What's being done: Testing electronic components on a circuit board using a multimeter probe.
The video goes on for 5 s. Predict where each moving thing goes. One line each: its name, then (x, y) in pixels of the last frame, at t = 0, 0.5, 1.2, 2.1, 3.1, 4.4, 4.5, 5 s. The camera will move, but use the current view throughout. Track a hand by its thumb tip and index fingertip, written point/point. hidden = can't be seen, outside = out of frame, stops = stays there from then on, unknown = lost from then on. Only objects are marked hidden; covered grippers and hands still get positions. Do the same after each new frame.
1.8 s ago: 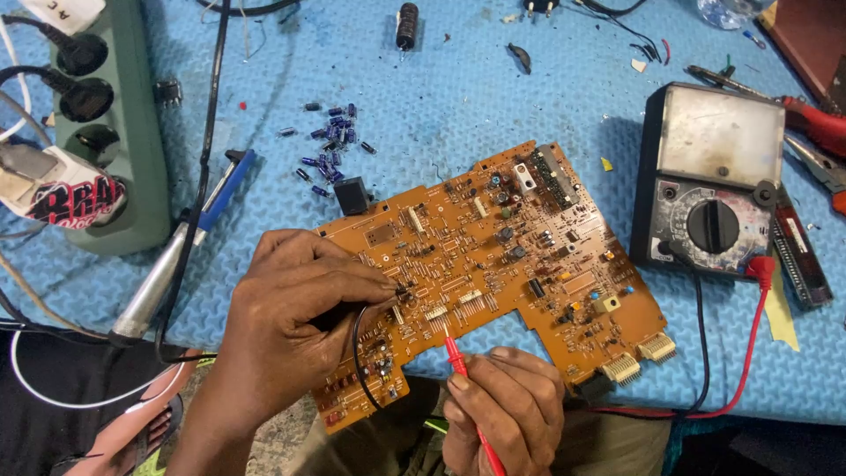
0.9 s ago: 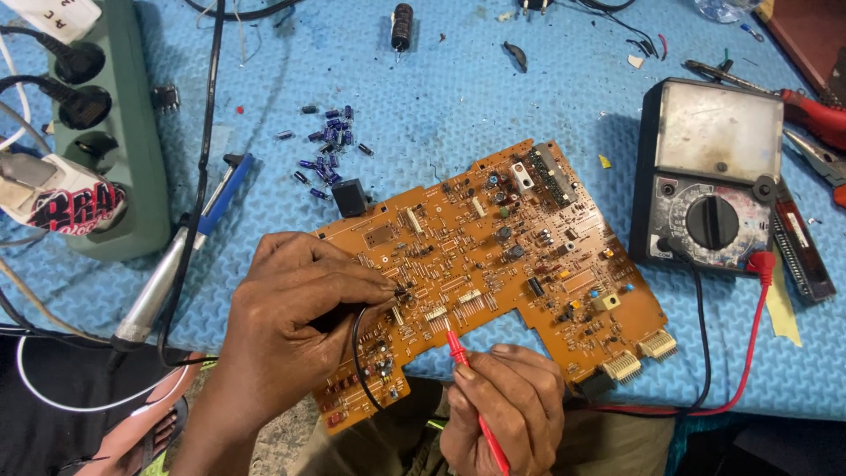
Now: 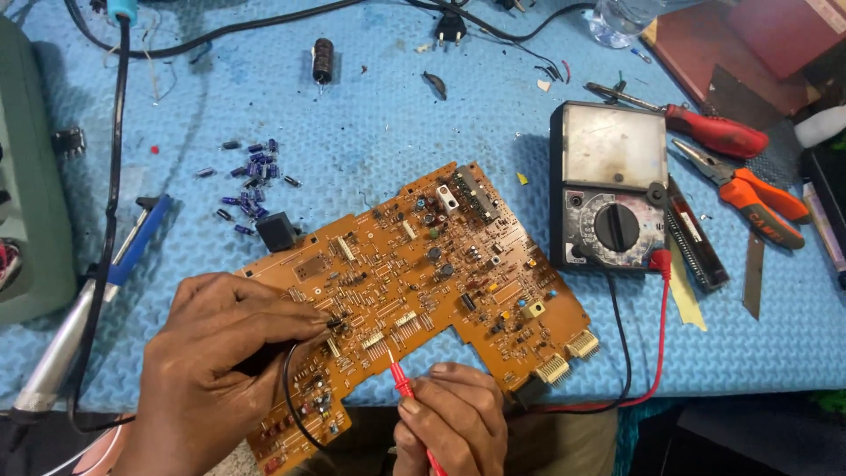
red multimeter probe: (406, 391) (409, 391) (395, 385) (391, 383) (392, 381) (397, 389) stops
left hand: (321, 338)/(320, 329) (322, 337)/(318, 330) (316, 332)/(313, 332) (320, 335)/(315, 332) (312, 331)/(315, 330) stops
right hand: (399, 421)/(404, 401) (402, 423)/(409, 397) (392, 420)/(399, 393) (384, 412)/(394, 392) (385, 412)/(395, 390) (394, 423)/(401, 400) stops

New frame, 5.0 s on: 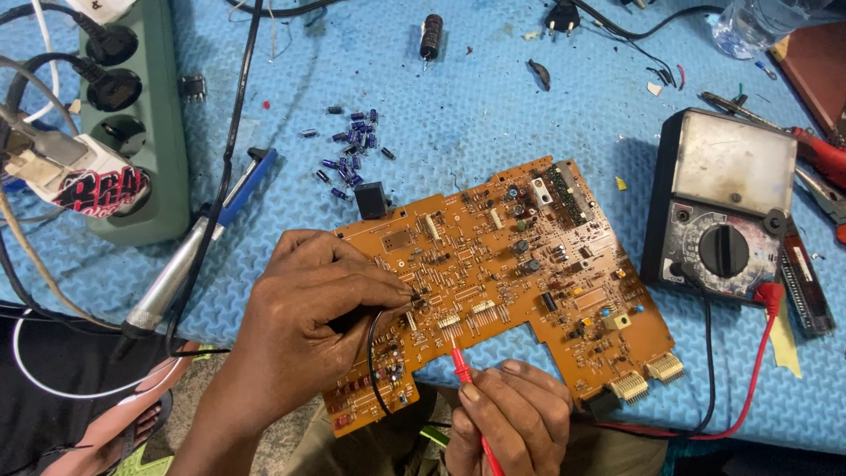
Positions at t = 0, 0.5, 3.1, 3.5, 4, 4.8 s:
red multimeter probe: (465, 378) (466, 379) hidden (497, 367) (468, 370) (465, 362)
left hand: (400, 304)/(406, 306) (397, 302)/(405, 304) (378, 306)/(394, 306) (381, 305)/(395, 302) (382, 302)/(398, 305) (402, 305)/(402, 304)
right hand: (460, 413)/(468, 391) (460, 412)/(467, 388) (610, 449)/(602, 433) (484, 394)/(499, 364) (467, 393)/(473, 367) (459, 388)/(470, 366)

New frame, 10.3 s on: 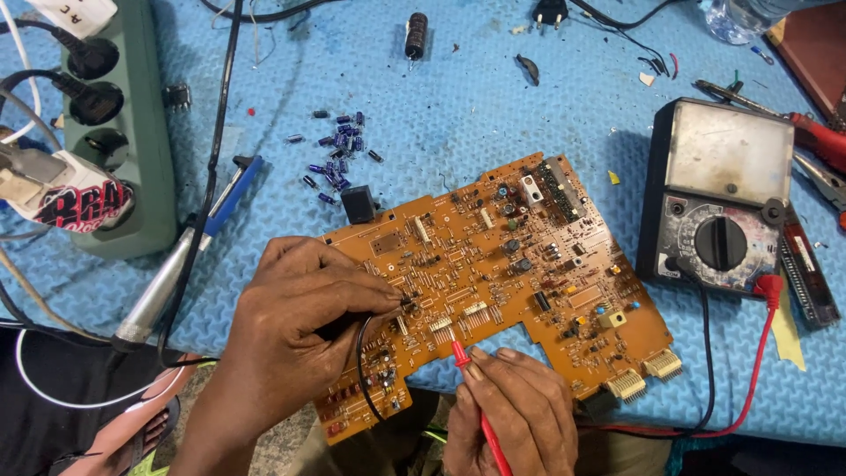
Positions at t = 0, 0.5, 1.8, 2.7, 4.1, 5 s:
red multimeter probe: (464, 366) (466, 377) (462, 377) (486, 443) (541, 422) (531, 403)
black multimeter test lead: (361, 338) (362, 338) (359, 338) outside (450, 470) (442, 441)
left hand: (397, 312)/(394, 311) (393, 307)/(395, 309) (395, 312)/(396, 308) outside outside outside
right hand: (458, 388)/(469, 370) (463, 403)/(473, 379) (459, 403)/(468, 379) outside/(429, 468) (481, 459)/(483, 439) (476, 438)/(481, 417)

